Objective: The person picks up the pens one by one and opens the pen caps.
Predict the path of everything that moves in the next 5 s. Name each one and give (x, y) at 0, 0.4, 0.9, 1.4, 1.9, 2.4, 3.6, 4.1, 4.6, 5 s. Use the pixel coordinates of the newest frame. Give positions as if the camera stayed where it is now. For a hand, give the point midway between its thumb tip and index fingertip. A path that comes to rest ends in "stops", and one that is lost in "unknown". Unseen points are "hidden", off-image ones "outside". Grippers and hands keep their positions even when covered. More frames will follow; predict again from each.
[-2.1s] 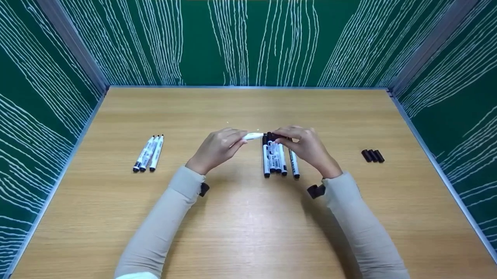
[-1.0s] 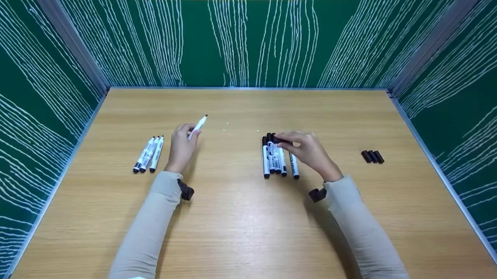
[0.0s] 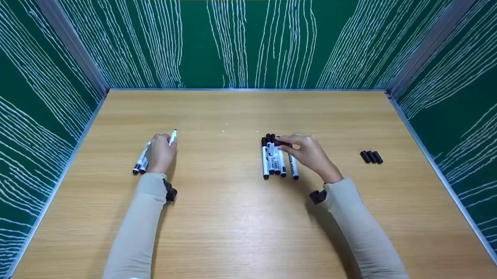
white marker pen: (172, 142) (168, 144) (166, 147) (165, 147) (164, 146) (164, 146) hidden (161, 157) stops
black pen cap: (281, 143) (281, 144) (281, 145) (281, 146) (281, 147) (282, 148) (291, 142) (317, 134) (343, 138) (356, 146)
left hand: (184, 138) (180, 145) (176, 146) (174, 149) (172, 148) (171, 146) (193, 129) (217, 134) (233, 144) (236, 149)
right hand: (287, 143) (287, 144) (286, 146) (286, 146) (286, 148) (287, 148) (298, 141) (325, 132) (352, 137) (365, 145)

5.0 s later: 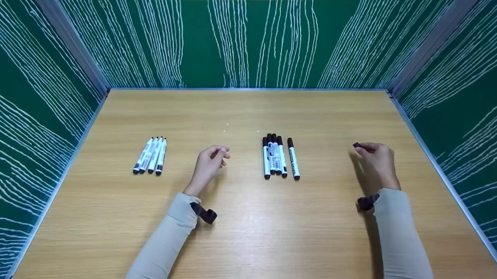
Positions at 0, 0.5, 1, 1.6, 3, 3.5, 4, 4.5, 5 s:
black pen cap: (357, 146) (362, 153) (361, 157) (362, 157) hidden hidden (364, 160) stops
left hand: (237, 149) (239, 151) (241, 153) (240, 154) (255, 151) (270, 150) (275, 152) (276, 155) (268, 157)
right hand: (367, 145) (372, 153) (372, 155) (372, 156) (353, 142) (340, 139) (334, 139) (332, 141) (329, 143)

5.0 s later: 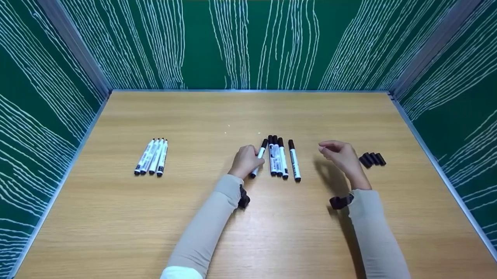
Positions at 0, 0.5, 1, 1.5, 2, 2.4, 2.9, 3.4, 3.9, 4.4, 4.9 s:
white marker pen: (259, 159) (251, 155) (245, 146) (242, 140) (252, 146) (254, 149) stops
black pen cap: (265, 143) (262, 140) (259, 132) (260, 130) (271, 142) (274, 148) stops
left hand: (269, 159) (265, 154) (259, 143) (258, 139) (265, 147) (268, 149) stops
right hand: (330, 144) (328, 146) (323, 148) (320, 148) (309, 146) (295, 146) (282, 149) stops

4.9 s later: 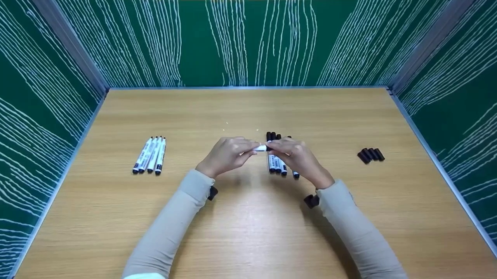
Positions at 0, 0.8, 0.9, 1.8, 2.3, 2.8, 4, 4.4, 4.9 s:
white marker pen: (255, 148) (256, 149) (256, 149) (255, 148) (254, 149) (255, 150) (234, 145) (240, 144) (232, 137)
black pen cap: (271, 147) (270, 148) (270, 149) (270, 148) (271, 149) (271, 150) (309, 135) stops
left hand: (269, 148) (269, 147) (269, 148) (269, 147) (269, 148) (270, 150) (244, 148) (251, 146) (245, 137)
right hand: (278, 147) (278, 147) (278, 148) (279, 147) (278, 148) (278, 151) (314, 135) stops

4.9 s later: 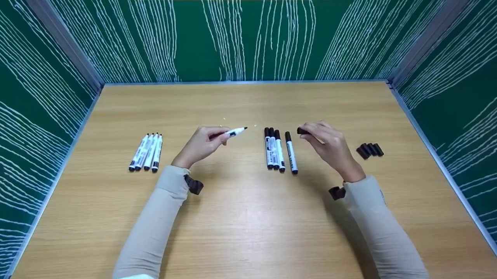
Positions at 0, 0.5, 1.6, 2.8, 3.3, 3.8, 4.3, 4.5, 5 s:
white marker pen: (229, 134) (221, 133) (173, 129) (131, 147) (133, 150) stops
black pen cap: (303, 131) (302, 131) (296, 138) (296, 140) stops
left hand: (242, 134) (235, 131) (184, 127) (142, 143) (144, 146) (144, 146) (142, 145) (141, 144) (140, 134)
right hand: (311, 131) (309, 132) (304, 137) (305, 140) stops

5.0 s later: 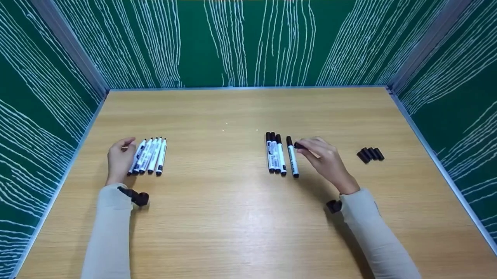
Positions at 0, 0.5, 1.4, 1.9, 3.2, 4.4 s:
black pen cap: (300, 146) (312, 142) (364, 136) (384, 140) (383, 153) (384, 154)
left hand: (144, 138) (162, 130) (226, 137) (246, 143) (251, 147) (250, 144)
right hand: (307, 146) (320, 141) (373, 134) (394, 138) (396, 149) (350, 127)

